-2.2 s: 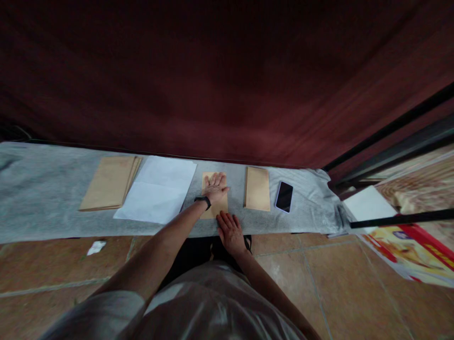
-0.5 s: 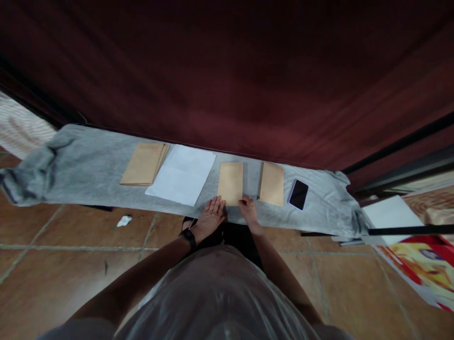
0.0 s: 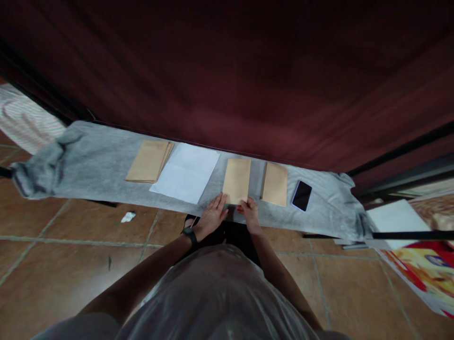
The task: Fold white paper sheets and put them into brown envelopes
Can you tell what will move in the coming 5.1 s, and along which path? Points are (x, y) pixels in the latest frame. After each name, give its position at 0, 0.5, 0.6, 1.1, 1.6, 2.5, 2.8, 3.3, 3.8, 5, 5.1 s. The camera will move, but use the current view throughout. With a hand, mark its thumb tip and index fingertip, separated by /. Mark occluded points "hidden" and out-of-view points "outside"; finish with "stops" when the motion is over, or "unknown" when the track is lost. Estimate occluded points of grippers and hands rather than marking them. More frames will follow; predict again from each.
brown envelope: (236, 181) (235, 180) (236, 181) (254, 177) (279, 182) (275, 183) stops
white paper sheet: (187, 173) (187, 173) (187, 173) (187, 173) (187, 173) (187, 173) (187, 173) (186, 171) (187, 171) (231, 183) (232, 182)
left hand: (226, 210)/(226, 197) (228, 201)/(225, 202) (229, 200)/(225, 202) (232, 199)/(229, 200) (227, 199)/(224, 199) (218, 200)/(220, 200) (200, 200)/(191, 188) (194, 197)/(195, 197) (196, 195)/(197, 195) (226, 205)/(227, 196) (227, 203)/(231, 193)
right hand: (240, 200)/(241, 200) (241, 201)/(243, 203) (242, 201)/(244, 204) (254, 197)/(252, 202) (278, 196)/(277, 200) (276, 199)/(270, 204) (258, 202)/(255, 204) (256, 205)/(253, 204) (255, 204)/(253, 204) (247, 200)/(248, 191) (242, 199)/(242, 190)

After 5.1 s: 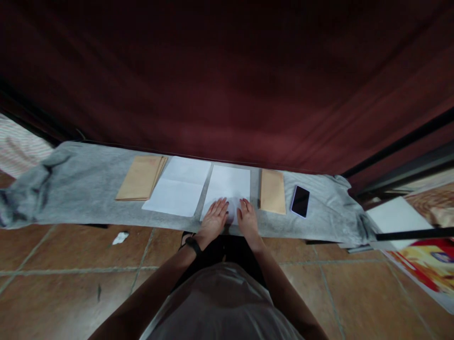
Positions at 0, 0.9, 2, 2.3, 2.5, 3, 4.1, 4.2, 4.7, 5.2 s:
left hand: (226, 216)/(228, 205) (236, 205)/(236, 194) (228, 196)/(224, 184) (230, 190)/(230, 180) (233, 182)/(234, 174) (227, 176)/(225, 168) (226, 176)/(222, 166) (226, 175)/(222, 167) (227, 204)/(229, 194) (225, 211)/(229, 201)
right hand: (240, 211)/(240, 201) (238, 215)/(242, 203) (233, 194)/(234, 185) (234, 194)/(235, 184) (234, 194)/(235, 184) (234, 187)/(235, 179) (233, 191)/(237, 182) (233, 195)/(236, 185) (234, 196)/(237, 186) (228, 208)/(229, 198)

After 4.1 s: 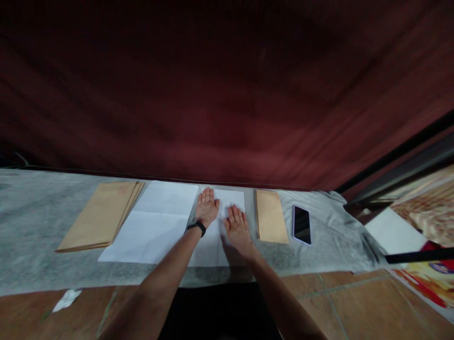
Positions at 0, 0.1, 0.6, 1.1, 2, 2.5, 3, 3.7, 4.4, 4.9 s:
left hand: (217, 201)/(212, 190) (217, 201)/(212, 190) (220, 239)/(221, 225) (218, 249)/(222, 234) (205, 267)/(207, 247) (204, 270)/(212, 251) (224, 264)/(226, 244) (212, 236)/(207, 219) (219, 221)/(214, 207) (216, 221)/(211, 208)
right hand: (227, 220)/(230, 208) (227, 225)/(230, 212) (228, 226)/(231, 213) (222, 244)/(222, 229) (240, 260)/(240, 241) (229, 272)/(228, 252) (238, 269)/(239, 250) (238, 268)/(238, 249) (238, 269)/(239, 249) (222, 223)/(223, 212)

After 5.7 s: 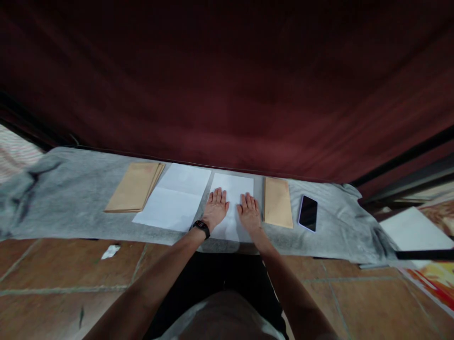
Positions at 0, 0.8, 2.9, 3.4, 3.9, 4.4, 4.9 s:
white paper sheet: (231, 205) (231, 205) (228, 208) (228, 207) (230, 217) (231, 218) (232, 211)
left hand: (227, 204)/(224, 192) (229, 225)/(230, 211) (216, 195)/(215, 194) (215, 195)/(212, 192) unknown
right hand: (239, 206)/(243, 196) (239, 220)/(242, 208) (250, 203)/(248, 202) (250, 204)/(249, 201) (261, 257)/(250, 241) (257, 245)/(250, 240) (262, 226)/(257, 224)

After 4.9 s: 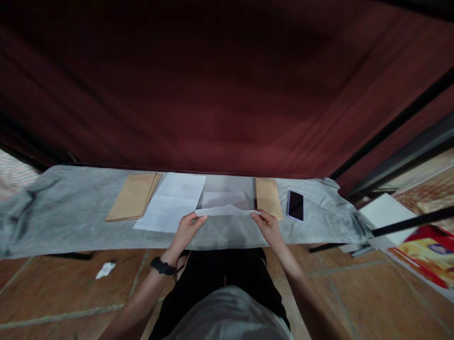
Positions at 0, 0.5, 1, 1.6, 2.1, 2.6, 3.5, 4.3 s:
white paper sheet: (226, 207) (226, 219) (232, 197) (225, 213) (226, 215) (226, 212) (227, 204) (227, 203)
left hand: (207, 218)/(206, 220) (213, 230)/(212, 221) (214, 218)/(213, 214) (208, 228)/(203, 218) (199, 244)/(207, 234) (207, 228)/(208, 227) (208, 205)/(207, 210) (211, 201)/(208, 201)
right hand: (252, 215)/(248, 214) (260, 220)/(255, 219) (257, 178)/(255, 173) (253, 245)/(242, 230) (247, 240)/(240, 237) (247, 226)/(246, 226) (246, 208)/(249, 205) (232, 210)/(233, 200)

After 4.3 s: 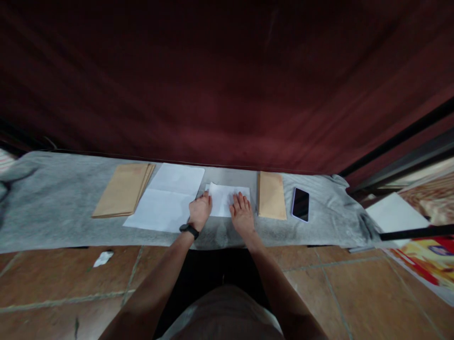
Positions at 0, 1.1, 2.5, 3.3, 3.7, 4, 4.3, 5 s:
left hand: (210, 198)/(207, 197) (227, 215)/(227, 202) (217, 200)/(214, 188) (217, 200)/(214, 188) (217, 201)/(213, 189) (217, 201)/(212, 190) (228, 214)/(226, 201) (211, 213)/(204, 202)
right hand: (232, 208)/(234, 197) (231, 205)/(230, 196) (233, 201)/(235, 191) (238, 199)/(246, 191) (233, 213)/(236, 201) (235, 220)/(241, 207) stops

